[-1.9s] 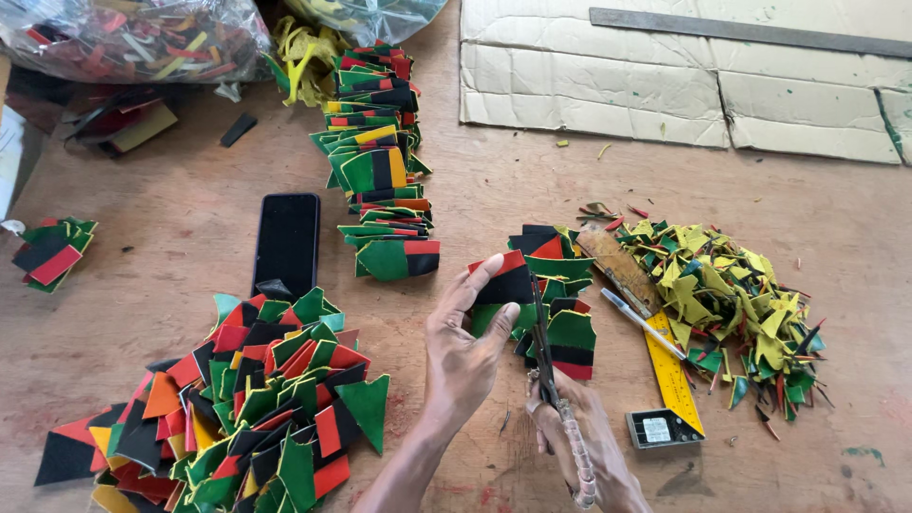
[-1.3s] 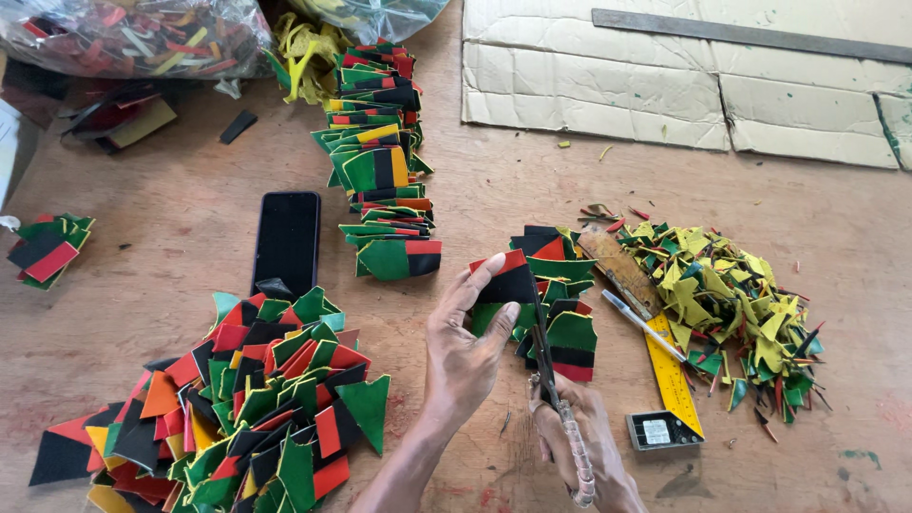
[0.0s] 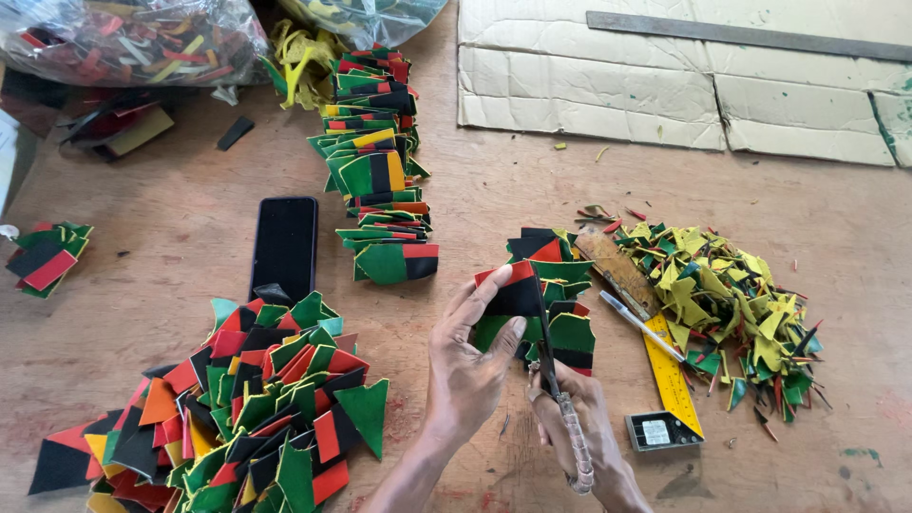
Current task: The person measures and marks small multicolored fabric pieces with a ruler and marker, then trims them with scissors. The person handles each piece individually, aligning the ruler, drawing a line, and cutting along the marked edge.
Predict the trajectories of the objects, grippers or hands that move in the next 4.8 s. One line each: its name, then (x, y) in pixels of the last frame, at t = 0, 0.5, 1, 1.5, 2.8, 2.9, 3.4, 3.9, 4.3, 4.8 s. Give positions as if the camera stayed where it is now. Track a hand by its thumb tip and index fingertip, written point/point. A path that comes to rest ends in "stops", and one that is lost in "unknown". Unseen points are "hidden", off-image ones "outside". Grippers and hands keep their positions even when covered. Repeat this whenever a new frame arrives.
green, black and red fabric piece: (510, 301) (509, 302) (522, 311) (522, 317) (503, 291) (501, 290) (503, 287) (505, 288) (505, 290) (506, 299)
right hand: (531, 386)/(533, 396) (527, 386)/(528, 394) (536, 379)/(536, 391) (541, 380)/(536, 391) (526, 407)/(532, 409) (524, 405)/(532, 407) (524, 397)/(527, 405) (532, 395)/(533, 406) (531, 396)/(534, 413) (520, 384)/(528, 391)

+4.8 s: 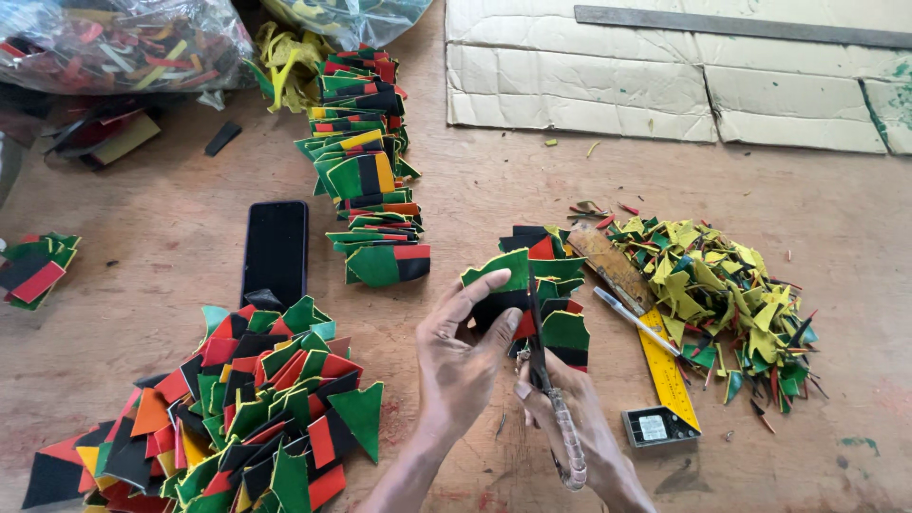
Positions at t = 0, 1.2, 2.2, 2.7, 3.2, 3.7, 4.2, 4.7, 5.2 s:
scissors with wrapped handles: (542, 372) (547, 368) (558, 379) (558, 380) (577, 378) (571, 384) (582, 389) (595, 391) (561, 392)
green, black and red fabric piece: (500, 298) (508, 310) (524, 336) (528, 339) (524, 337) (370, 273) stops
green, black and crimson fabric piece: (566, 343) (566, 343) (566, 343) (566, 343) (566, 343) (566, 343) (566, 343) (590, 342) (517, 299)
left hand: (517, 315)/(507, 273) (527, 327)/(520, 283) (536, 351)/(535, 310) (542, 355)/(541, 313) (508, 345)/(498, 286) (410, 270)/(373, 220) (452, 283)/(417, 235) (548, 351)/(550, 335) (507, 320)/(498, 280)
right hand: (517, 383)/(525, 389) (518, 376)/(528, 382) (530, 383)/(529, 388) (536, 385)/(529, 387) (549, 397)/(553, 408) (550, 403)/(546, 411) (561, 403)/(562, 419) (571, 403)/(569, 417) (542, 413)/(541, 414)

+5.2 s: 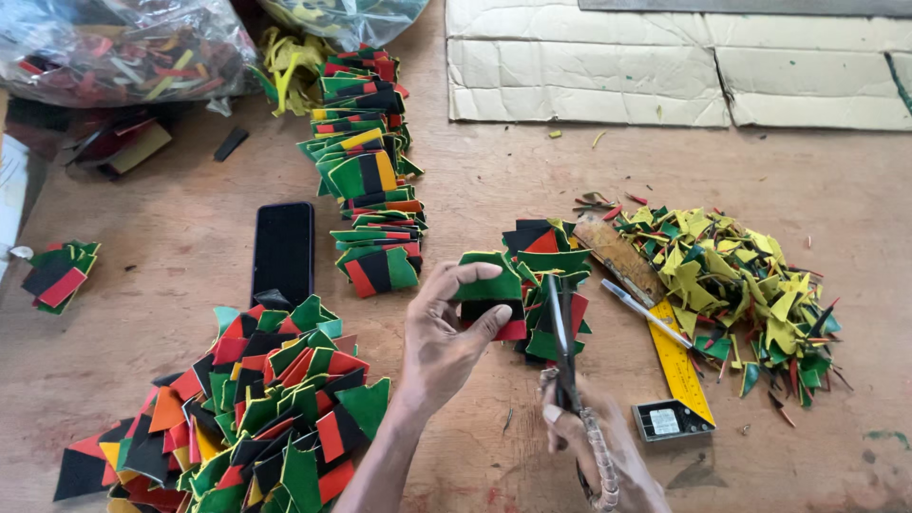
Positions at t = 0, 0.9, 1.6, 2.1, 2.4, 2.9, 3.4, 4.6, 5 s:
scissors with wrapped handles: (567, 388) (544, 382) (546, 385) (545, 386) (545, 386) (545, 378) (545, 375) (548, 378) (563, 377)
green, black and crimson fabric piece: (492, 295) (464, 294) (459, 296) (459, 298) (456, 298) (459, 299) (464, 297) (500, 311) (521, 318)
left hand: (507, 316)/(497, 276) (508, 310)/(490, 255) (508, 312)/(494, 256) (509, 314)/(498, 257) (509, 315)/(497, 258) (515, 326)/(503, 265) (516, 326)/(504, 265) (526, 347)/(514, 286) (539, 364)/(534, 301)
right hand: (549, 408)/(548, 410) (527, 405)/(534, 409) (531, 404)/(534, 410) (533, 405)/(536, 416) (528, 404)/(534, 416) (526, 393)/(530, 399) (533, 399)/(534, 408) (528, 391)/(532, 406) (537, 383)/(537, 402)

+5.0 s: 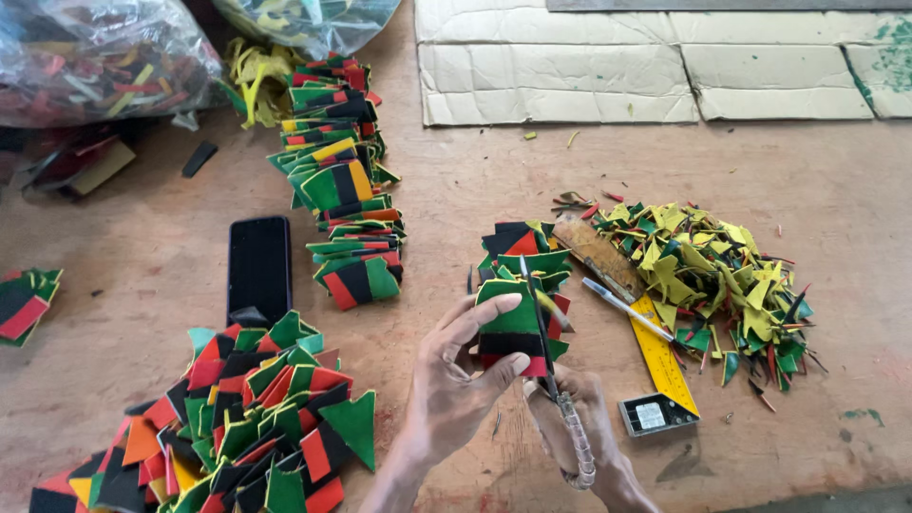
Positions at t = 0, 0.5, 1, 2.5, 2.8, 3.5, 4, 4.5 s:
scissors with wrapped handles: (550, 373) (552, 370) (529, 387) (527, 381) stops
green, black and crimson fabric piece: (510, 328) (477, 324) (465, 292) (472, 292) (472, 291) (478, 296) stops
left hand: (527, 364)/(518, 300) (480, 332)/(479, 310) (467, 299)/(465, 268) (487, 317)/(473, 261) (488, 317)/(473, 259) (494, 324)/(481, 263) stops
right hand: (525, 381)/(526, 400) (531, 393)/(537, 398) (515, 419)/(521, 424) (513, 403)/(517, 412) (515, 404)/(517, 413) (507, 394)/(516, 401) (516, 399)/(518, 405) (504, 397)/(512, 404)

